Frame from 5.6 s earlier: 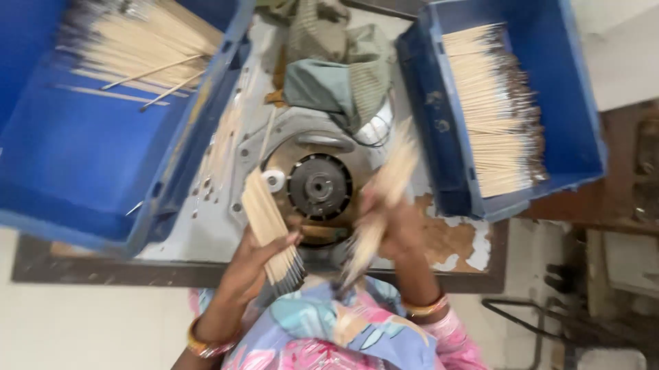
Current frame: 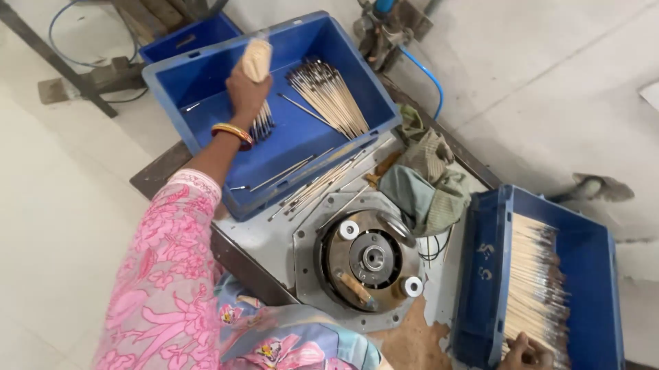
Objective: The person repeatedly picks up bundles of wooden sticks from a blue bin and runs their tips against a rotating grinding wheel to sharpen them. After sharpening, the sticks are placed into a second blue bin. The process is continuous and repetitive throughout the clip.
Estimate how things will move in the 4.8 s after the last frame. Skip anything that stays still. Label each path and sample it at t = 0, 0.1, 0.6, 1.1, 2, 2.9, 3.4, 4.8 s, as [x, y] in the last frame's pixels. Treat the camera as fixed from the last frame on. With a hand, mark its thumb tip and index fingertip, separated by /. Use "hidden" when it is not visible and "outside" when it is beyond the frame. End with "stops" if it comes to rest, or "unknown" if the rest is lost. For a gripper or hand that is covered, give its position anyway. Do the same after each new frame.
large bundle of wooden brush sticks: [256, 84] [256, 83] [340, 288] [346, 276] [317, 268] [327, 271] [318, 272] [333, 266]
small bundle of wooden brush sticks: hidden hidden hidden hidden [410, 257] [427, 263] [403, 262] [442, 276]
left hand: [270, 72]/[254, 58] [276, 68]/[262, 59] [359, 284]/[364, 266] [361, 284]/[367, 261] [335, 267]/[333, 251] [347, 270]/[345, 253] [339, 262]/[336, 250] [355, 266]/[348, 248]

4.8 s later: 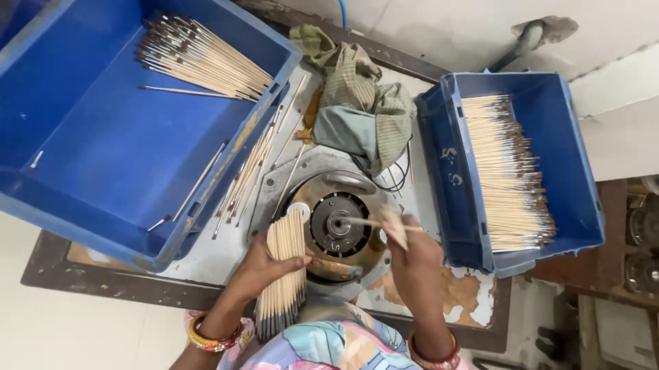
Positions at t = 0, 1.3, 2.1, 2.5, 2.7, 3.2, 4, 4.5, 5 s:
large bundle of wooden brush sticks: [283, 272] [284, 276] [281, 279] [269, 281] [269, 280] [278, 279] [274, 284] [286, 277] [268, 284]
small bundle of wooden brush sticks: [396, 232] [347, 246] [328, 251] [346, 226] [347, 227] [350, 225] [344, 230] [327, 261] [348, 230]
left hand: [305, 263]/[293, 241] [304, 275]/[298, 247] [306, 273]/[296, 244] [280, 259]/[280, 247] [284, 271]/[274, 252] [294, 260]/[283, 244] [288, 262]/[278, 246] [306, 279]/[310, 246] [285, 273]/[276, 253]
right hand: [371, 239]/[367, 223] [344, 254]/[338, 238] [337, 257]/[333, 239] [358, 234]/[355, 219] [352, 236]/[348, 222] [365, 235]/[363, 220] [358, 239]/[357, 221] [339, 264]/[340, 250] [352, 239]/[347, 222]

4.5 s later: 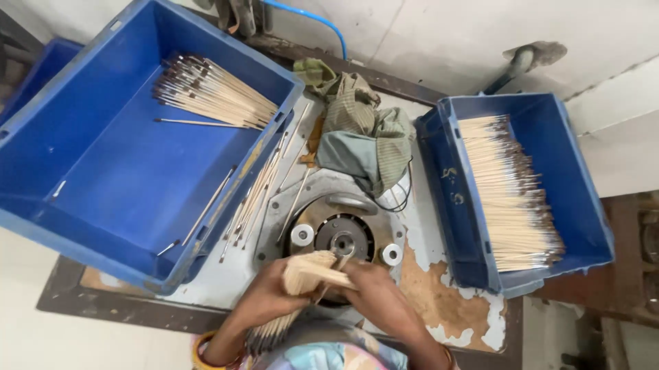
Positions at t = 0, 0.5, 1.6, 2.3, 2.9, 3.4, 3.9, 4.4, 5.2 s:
large bundle of wooden brush sticks: [291, 293] [274, 300] [293, 290] [297, 288] [275, 298] [285, 297] [292, 289] [274, 300] [274, 301]
small bundle of wooden brush sticks: [332, 276] [351, 245] [359, 265] [326, 276] [352, 244] [351, 245] [321, 282] [347, 249] [345, 248]
left hand: [311, 295]/[315, 262] [291, 289]/[282, 269] [316, 287]/[312, 260] [314, 294]/[314, 267] [289, 288]/[283, 270] [296, 277]/[292, 265] [312, 298]/[312, 272] [284, 285]/[271, 271] [283, 287]/[279, 273]
right hand: [344, 279]/[344, 265] [355, 254]/[350, 237] [356, 277]/[352, 262] [341, 284]/[338, 263] [350, 256]/[349, 239] [368, 250]/[364, 231] [334, 285]/[336, 267] [353, 253]/[351, 239] [355, 254]/[351, 233]

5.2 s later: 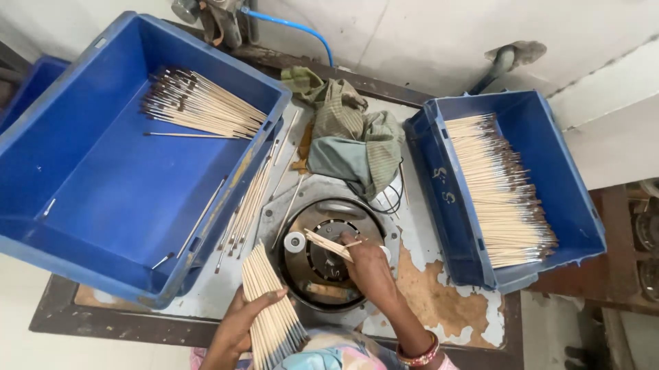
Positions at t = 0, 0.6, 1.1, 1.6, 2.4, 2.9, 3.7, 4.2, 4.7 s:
large bundle of wooden brush sticks: [271, 306] [274, 300] [286, 297] [266, 304] [265, 299] [279, 287] [279, 286] [276, 296] [269, 297]
small bundle of wooden brush sticks: [339, 250] [343, 246] [314, 284] [338, 252] [339, 252] [370, 240] [371, 242] [343, 257] [340, 254]
left hand: [279, 292]/[275, 278] [287, 279]/[278, 267] [307, 301]/[307, 276] [281, 293]/[267, 279] [277, 290]/[271, 280] [300, 280]/[290, 271] [299, 283]/[290, 266] [291, 295]/[283, 275] [280, 282]/[266, 270]
right hand: [349, 255]/[343, 235] [361, 253]/[353, 233] [330, 286]/[331, 267] [347, 257]/[344, 237] [347, 255]/[344, 236] [354, 261]/[356, 245] [354, 260]/[357, 250] [338, 266]/[335, 250] [355, 259]/[350, 234]

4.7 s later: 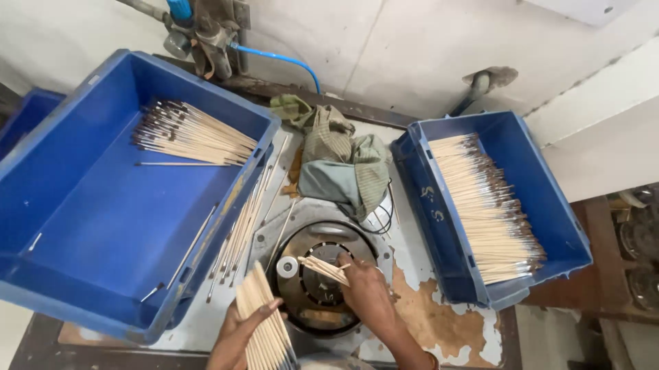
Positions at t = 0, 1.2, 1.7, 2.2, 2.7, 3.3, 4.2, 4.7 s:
large bundle of wooden brush sticks: [264, 321] [275, 308] [265, 316] [274, 307] [262, 315] [261, 313] [260, 317] [272, 301]
small bundle of wooden brush sticks: [334, 273] [317, 293] [334, 269] [365, 274] [342, 268] [333, 267] [334, 270] [374, 262]
left hand: [274, 305]/[260, 293] [297, 317]/[286, 289] [274, 313]/[267, 301] [296, 311]/[292, 289] [282, 318]/[269, 301] [267, 303]/[265, 295] [272, 315]/[264, 303] [292, 305]/[283, 288]
right hand: [349, 278]/[342, 253] [323, 299]/[322, 275] [341, 273]/[339, 251] [347, 292]/[342, 276] [334, 284]/[333, 262] [339, 273]/[338, 251] [340, 273]/[336, 254] [347, 280]/[349, 264]

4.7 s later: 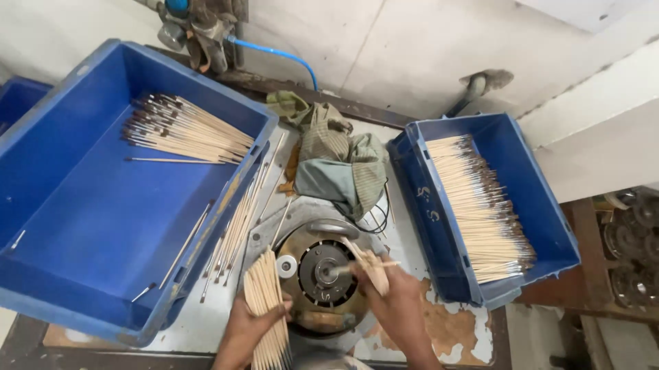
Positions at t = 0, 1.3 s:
large bundle of wooden brush sticks: [268, 310] [258, 324]
small bundle of wooden brush sticks: [372, 270] [333, 285]
left hand: [288, 314]/[279, 297] [279, 330]/[266, 308]
right hand: [345, 289]/[346, 273] [324, 294]/[325, 278]

